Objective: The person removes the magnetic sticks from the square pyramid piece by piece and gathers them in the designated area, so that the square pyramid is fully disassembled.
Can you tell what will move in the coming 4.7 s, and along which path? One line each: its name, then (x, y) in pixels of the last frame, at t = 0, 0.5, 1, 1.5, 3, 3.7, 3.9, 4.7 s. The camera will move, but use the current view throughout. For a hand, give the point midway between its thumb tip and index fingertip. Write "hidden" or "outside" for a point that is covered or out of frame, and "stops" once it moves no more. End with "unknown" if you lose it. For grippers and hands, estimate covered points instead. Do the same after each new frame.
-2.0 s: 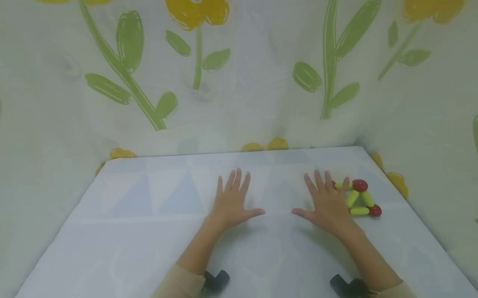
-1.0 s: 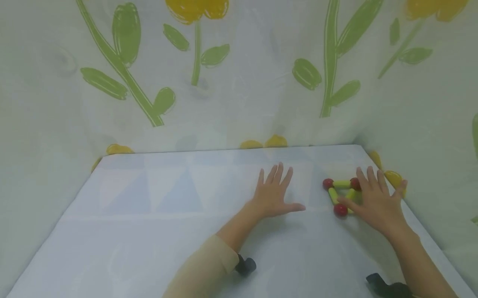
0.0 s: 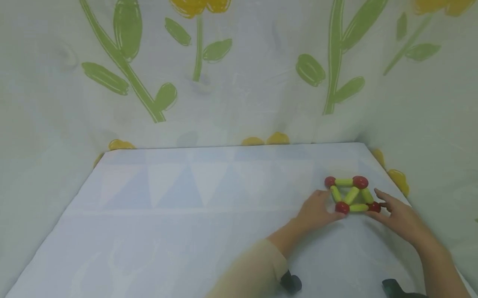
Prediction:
magnetic stick-and-ball pyramid frame: (352, 195) (348, 193) (338, 195) (330, 197) (294, 196) (276, 201) (271, 202) (255, 208)
red magnetic ball: (361, 182) (358, 181) (348, 183) (340, 184) (303, 185) (283, 189) (276, 191) (260, 196)
yellow-green magnetic stick: (351, 195) (348, 194) (339, 196) (331, 196) (294, 199) (275, 201) (268, 203) (250, 208)
yellow-green magnetic stick: (367, 195) (365, 195) (356, 196) (347, 197) (311, 198) (291, 202) (285, 204) (267, 209)
left hand: (340, 204) (340, 209) (331, 208) (323, 209) (286, 212) (265, 215) (259, 217) (250, 203)
right hand: (370, 203) (370, 208) (361, 210) (352, 210) (316, 209) (294, 214) (289, 215) (268, 216)

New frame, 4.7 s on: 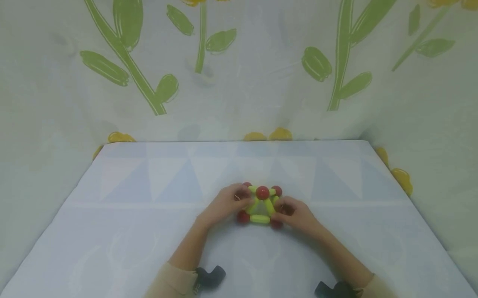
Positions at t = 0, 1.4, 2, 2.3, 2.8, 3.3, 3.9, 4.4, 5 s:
red magnetic ball: (263, 193) (260, 191) (264, 195) (263, 191) (262, 195) (262, 196) (259, 189) (260, 183) (261, 177)
yellow-green magnetic stick: (270, 206) (274, 210) (272, 218) (256, 215) (246, 213) (246, 215) (242, 213) (242, 212) (244, 209)
yellow-green magnetic stick: hidden hidden (274, 196) (273, 199) (269, 207) (269, 208) (275, 216) (274, 216) (276, 211)
left hand: (252, 199) (263, 191) (264, 194) (262, 189) (261, 193) (263, 196) (259, 188) (261, 181) (261, 175)
right hand: (270, 213) (273, 209) (274, 200) (272, 204) (266, 212) (266, 214) (272, 220) (265, 190) (265, 186)

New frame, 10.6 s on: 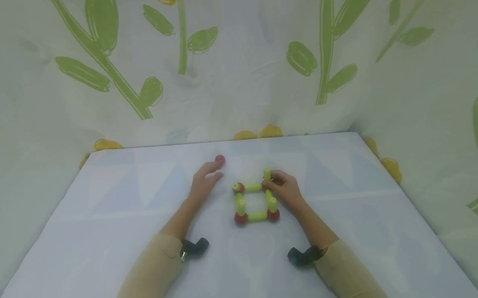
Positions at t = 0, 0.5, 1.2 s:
yellow-green magnetic stick: (236, 187) (237, 185) (243, 178)
left hand: (221, 167) (239, 185) (245, 182)

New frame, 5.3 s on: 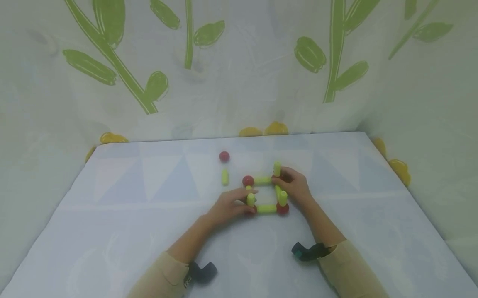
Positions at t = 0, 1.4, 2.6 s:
yellow-green magnetic stick: (251, 199) (212, 177) (209, 177)
left hand: (254, 204) (213, 177) (210, 176)

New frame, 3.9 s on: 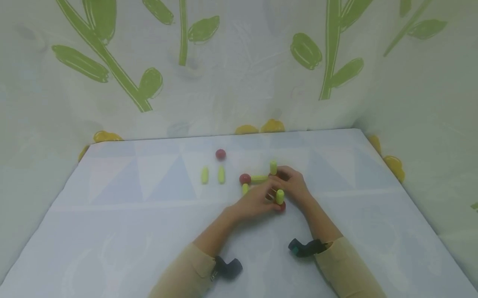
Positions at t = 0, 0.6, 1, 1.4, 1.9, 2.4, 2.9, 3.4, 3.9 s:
yellow-green magnetic stick: (279, 197) (279, 196) (279, 191) (270, 188) (235, 181) (201, 175) (188, 175) stops
left hand: (281, 201) (281, 199) (281, 192) (273, 189) (236, 183) (201, 177) (187, 176) (185, 174) (187, 170)

